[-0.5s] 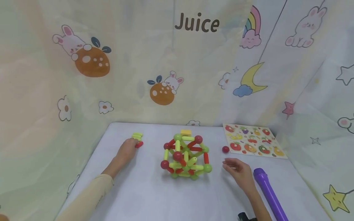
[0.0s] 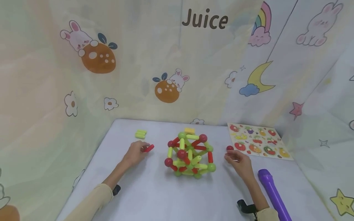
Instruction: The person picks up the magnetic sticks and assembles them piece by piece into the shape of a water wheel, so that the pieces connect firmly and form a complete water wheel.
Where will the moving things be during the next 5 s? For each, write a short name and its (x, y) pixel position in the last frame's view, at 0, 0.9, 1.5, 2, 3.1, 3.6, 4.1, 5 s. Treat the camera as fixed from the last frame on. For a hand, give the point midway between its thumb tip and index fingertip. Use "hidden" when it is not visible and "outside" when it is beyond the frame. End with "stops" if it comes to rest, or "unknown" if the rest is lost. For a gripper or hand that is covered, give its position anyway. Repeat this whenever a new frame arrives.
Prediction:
red magnetic stick: (149, 149) (186, 144) (203, 142) (202, 141) (203, 147) stops
red magnetic ball: (230, 149) (231, 145) (232, 146) (229, 145) (222, 149) (208, 158) (205, 156) (204, 155)
left hand: (149, 150) (188, 147) (205, 148) (205, 147) (202, 145) (170, 144) (167, 161) (165, 160)
right hand: (228, 155) (233, 148) (232, 146) (230, 146) (222, 150) (211, 159) (208, 157) (215, 158)

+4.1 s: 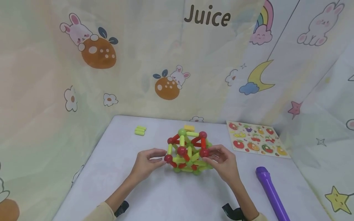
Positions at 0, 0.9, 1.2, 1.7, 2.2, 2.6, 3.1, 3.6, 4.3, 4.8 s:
lime green magnetic stick: (139, 133) (139, 133) (139, 133) (139, 133) (139, 133) (139, 133) (139, 133) (142, 134) (148, 138) (170, 150)
left hand: (167, 158) (165, 157) (158, 151) (165, 156) (162, 153) (153, 147) (139, 135) (139, 135) (148, 139) (170, 152)
right hand: (208, 154) (214, 155) (224, 162) (216, 166) (216, 165) (216, 166) (222, 169) (226, 172) (225, 173) (223, 173)

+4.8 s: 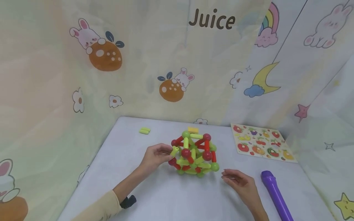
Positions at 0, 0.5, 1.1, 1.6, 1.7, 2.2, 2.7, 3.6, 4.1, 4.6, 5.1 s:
lime green magnetic stick: (144, 132) (144, 132) (144, 132) (144, 132) (145, 133) (145, 135) (163, 146) (180, 152) (189, 151) (196, 152) (197, 153)
left hand: (174, 153) (179, 158) (157, 141) (141, 133) (141, 133) (143, 137) (161, 148) (178, 154) (188, 152) (195, 153) (196, 154)
right hand: (227, 175) (226, 176) (225, 176) (226, 178) (227, 179) (228, 180) (226, 180) (226, 181) (228, 182) stops

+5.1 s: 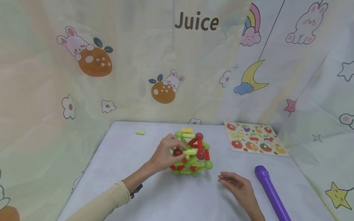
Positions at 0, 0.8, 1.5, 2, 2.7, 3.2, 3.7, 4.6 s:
lime green magnetic stick: (140, 133) (140, 133) (140, 133) (140, 133) (141, 141) (153, 164) (174, 186) (183, 187)
left hand: (188, 153) (190, 155) (151, 136) (135, 135) (140, 142) (153, 166) (176, 188) (185, 190)
right hand: (223, 178) (222, 178) (223, 177) (222, 177) (225, 179) (217, 177) (213, 179) (211, 178)

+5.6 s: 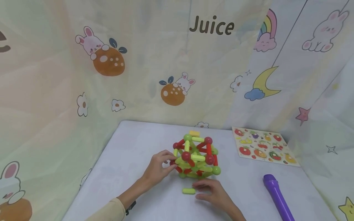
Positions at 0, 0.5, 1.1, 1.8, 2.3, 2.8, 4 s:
lime green magnetic stick: (189, 191) (189, 191) (194, 189) (220, 167) (218, 165) (219, 165) (215, 168)
right hand: (195, 192) (192, 193) (199, 190) (225, 171) (223, 167) (225, 167) (213, 166)

